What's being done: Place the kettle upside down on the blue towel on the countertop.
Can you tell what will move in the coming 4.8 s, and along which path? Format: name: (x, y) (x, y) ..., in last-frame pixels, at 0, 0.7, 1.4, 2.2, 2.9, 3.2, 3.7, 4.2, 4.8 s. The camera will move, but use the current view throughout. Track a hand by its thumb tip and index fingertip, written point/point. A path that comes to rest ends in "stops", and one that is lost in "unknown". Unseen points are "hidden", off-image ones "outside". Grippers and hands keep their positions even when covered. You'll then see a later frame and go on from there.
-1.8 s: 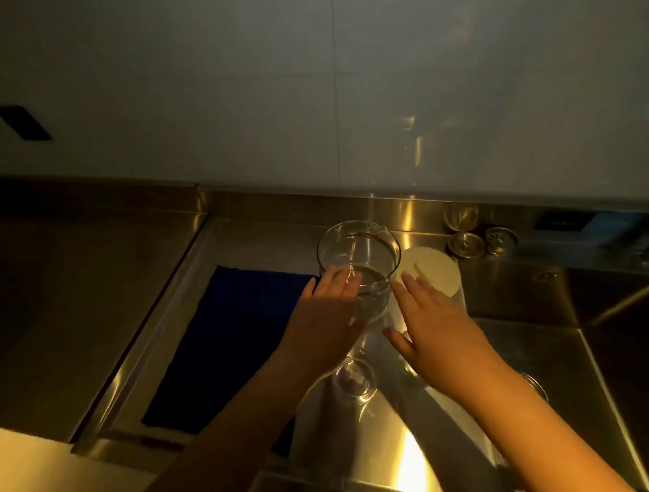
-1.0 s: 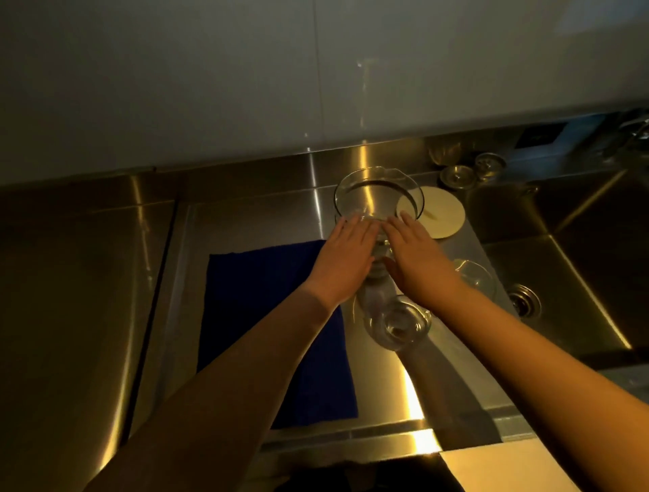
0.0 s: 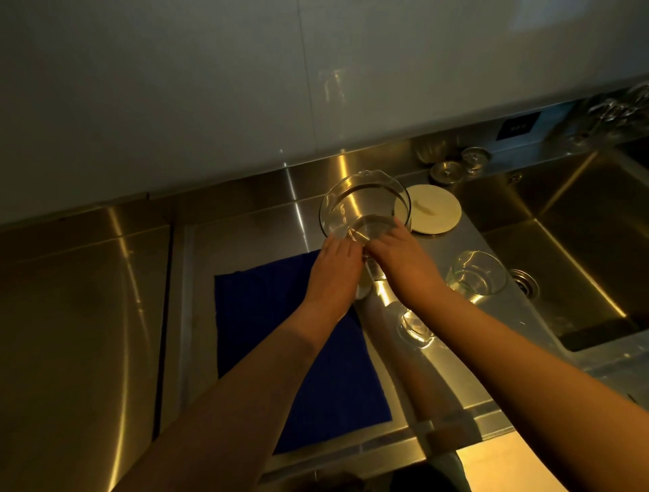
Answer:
glass kettle with cream base and handle: (365, 218) (337, 238) (318, 253) (312, 256) (313, 254) (311, 254) (305, 255) (295, 255) (292, 256)
left hand: (363, 264)/(361, 247) (322, 290)/(327, 274) (292, 307)/(301, 297) (294, 302)/(281, 258) (314, 289)/(291, 225) (311, 297)/(294, 225) (311, 295)/(292, 230) (303, 300)/(276, 236) (301, 301)/(272, 238)
right hand: (371, 258)/(364, 253) (337, 281)/(337, 255) (315, 295)/(306, 238) (309, 294)/(288, 249) (326, 290)/(307, 240) (330, 287)/(320, 231) (330, 281)/(309, 233) (325, 284)/(293, 237) (323, 286)/(291, 238)

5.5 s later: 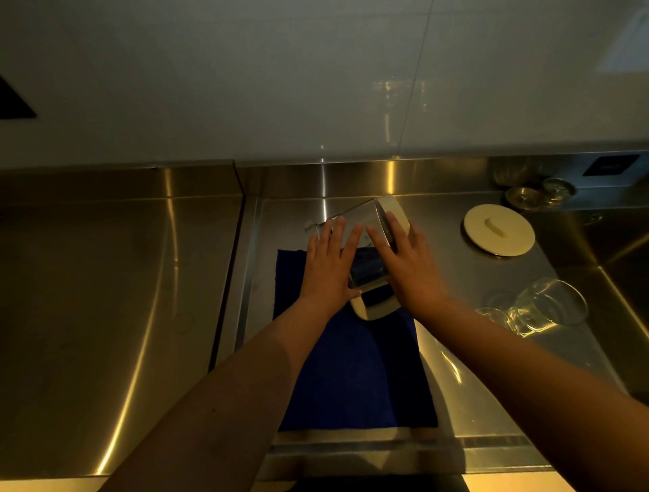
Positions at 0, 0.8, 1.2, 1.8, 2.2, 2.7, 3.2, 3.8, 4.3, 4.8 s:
glass kettle with cream base and handle: (363, 243) (355, 242) (347, 241) (349, 242) (338, 244) (340, 247) (341, 250) (341, 250) (359, 245) (343, 250)
left hand: (364, 291)/(356, 221) (358, 290)/(341, 224) (353, 289)/(330, 229) (366, 278)/(348, 208) (360, 272)/(349, 207) (355, 274)/(351, 208) (352, 283)/(347, 215) (340, 291)/(329, 227) (363, 290)/(349, 236) (347, 287)/(330, 240)
right hand: (390, 282)/(372, 225) (378, 285)/(357, 225) (371, 287)/(349, 228) (372, 280)/(351, 224) (349, 270)/(331, 233) (363, 278)/(330, 238) (361, 288)/(367, 231) (367, 283)/(345, 239) (387, 286)/(361, 246) (371, 297)/(344, 255)

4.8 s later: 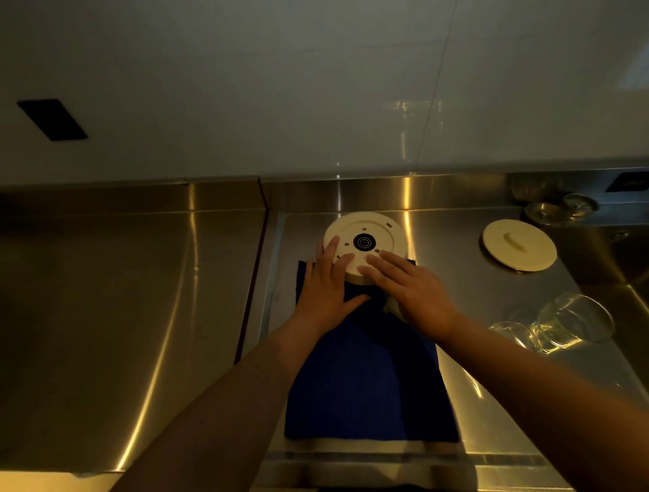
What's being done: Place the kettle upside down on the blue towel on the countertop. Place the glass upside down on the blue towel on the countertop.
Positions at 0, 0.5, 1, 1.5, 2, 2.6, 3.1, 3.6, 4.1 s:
clear drinking glass: (572, 323) (572, 323) (572, 323) (572, 323) (589, 321) (597, 327) (624, 308) (517, 325) (426, 376)
left hand: (367, 297)/(351, 251) (377, 283)/(369, 240) (433, 296)/(424, 249) (565, 355)/(554, 296) (591, 368)/(589, 319) (585, 346)/(601, 320) (612, 338)/(622, 322) (506, 364)/(523, 350) (426, 403)/(431, 393)
right hand: (390, 307)/(365, 266) (396, 298)/(379, 257) (445, 304)/(433, 265) (569, 340)/(561, 293) (607, 351)/(587, 326) (618, 354)/(599, 340) outside/(640, 327) (539, 358)/(529, 338) (450, 409)/(438, 396)

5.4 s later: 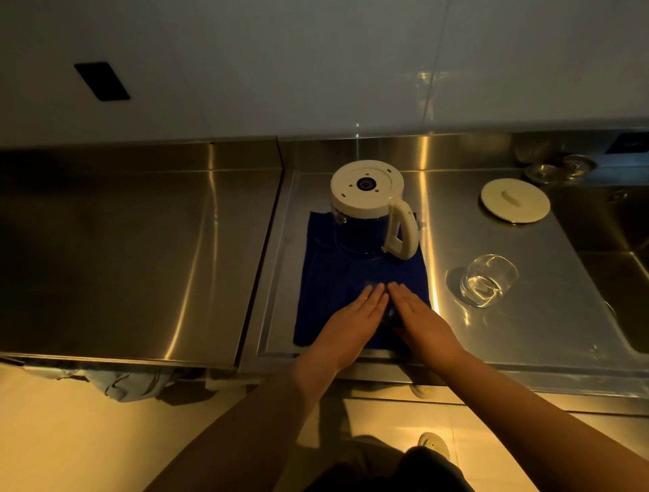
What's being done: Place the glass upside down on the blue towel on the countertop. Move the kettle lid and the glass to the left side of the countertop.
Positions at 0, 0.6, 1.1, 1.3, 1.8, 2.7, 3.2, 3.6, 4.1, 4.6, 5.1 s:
clear drinking glass: (389, 312) (389, 310) (391, 305) (383, 301) (365, 305) (365, 284) stops
clear drinking glass: (488, 280) (488, 280) (488, 280) (488, 280) (488, 280) (488, 280) (491, 287) (497, 262) (502, 234) stops
round cream kettle lid: (515, 200) (515, 200) (515, 200) (515, 200) (515, 200) (515, 200) (515, 200) (515, 200) (515, 199) (511, 203) (534, 197)
left hand: (360, 325)/(386, 287) (361, 322)/(380, 280) (383, 312)/(380, 271) (380, 310)/(368, 266) (367, 308)/(356, 264) (483, 287)/(471, 249) (514, 299)/(501, 261) (524, 263)/(511, 233) (528, 233)/(511, 208) (523, 238)/(510, 207) (526, 238)/(514, 207)
right hand: (390, 324)/(389, 282) (390, 319)/(386, 279) (397, 315)/(385, 284) (389, 312)/(371, 282) (375, 312)/(357, 278) (489, 276)/(474, 243) (545, 245)/(530, 219) (543, 221)/(530, 197) (520, 204)/(511, 184) (518, 216)/(504, 193) (539, 216)/(526, 185)

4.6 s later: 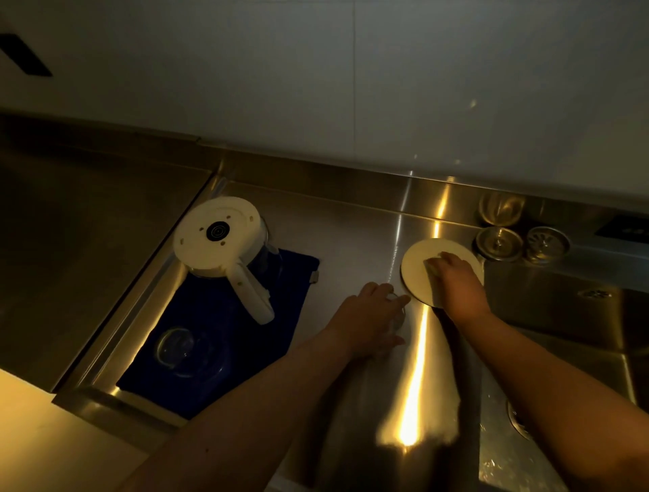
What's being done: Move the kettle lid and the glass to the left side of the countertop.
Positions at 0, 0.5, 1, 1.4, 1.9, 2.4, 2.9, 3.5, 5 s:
clear drinking glass: (391, 314) (378, 328) (271, 394) outside outside outside outside outside outside
round cream kettle lid: (441, 273) (451, 281) (378, 320) (155, 380) outside outside outside outside outside
left hand: (403, 336)/(406, 289) (390, 344)/(395, 298) (299, 405)/(308, 345) outside/(74, 411) outside outside outside outside outside
right hand: (434, 296)/(430, 261) (439, 311)/(436, 266) (360, 370)/(352, 300) (133, 444)/(109, 360) outside outside outside outside outside

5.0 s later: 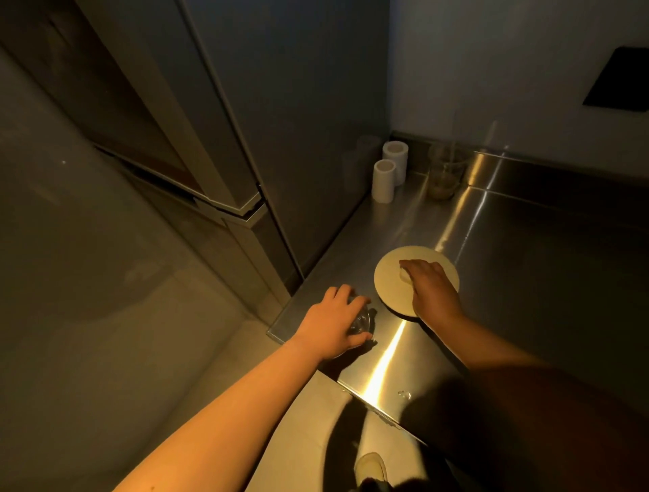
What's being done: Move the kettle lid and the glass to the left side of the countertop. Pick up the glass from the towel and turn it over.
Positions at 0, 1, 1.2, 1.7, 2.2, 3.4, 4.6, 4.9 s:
left hand: (370, 332)/(367, 294) (388, 342)/(383, 296) (441, 381)/(445, 339) outside outside unknown
right hand: (413, 295)/(404, 258) (424, 307)/(419, 279) (466, 342)/(461, 316) outside outside unknown

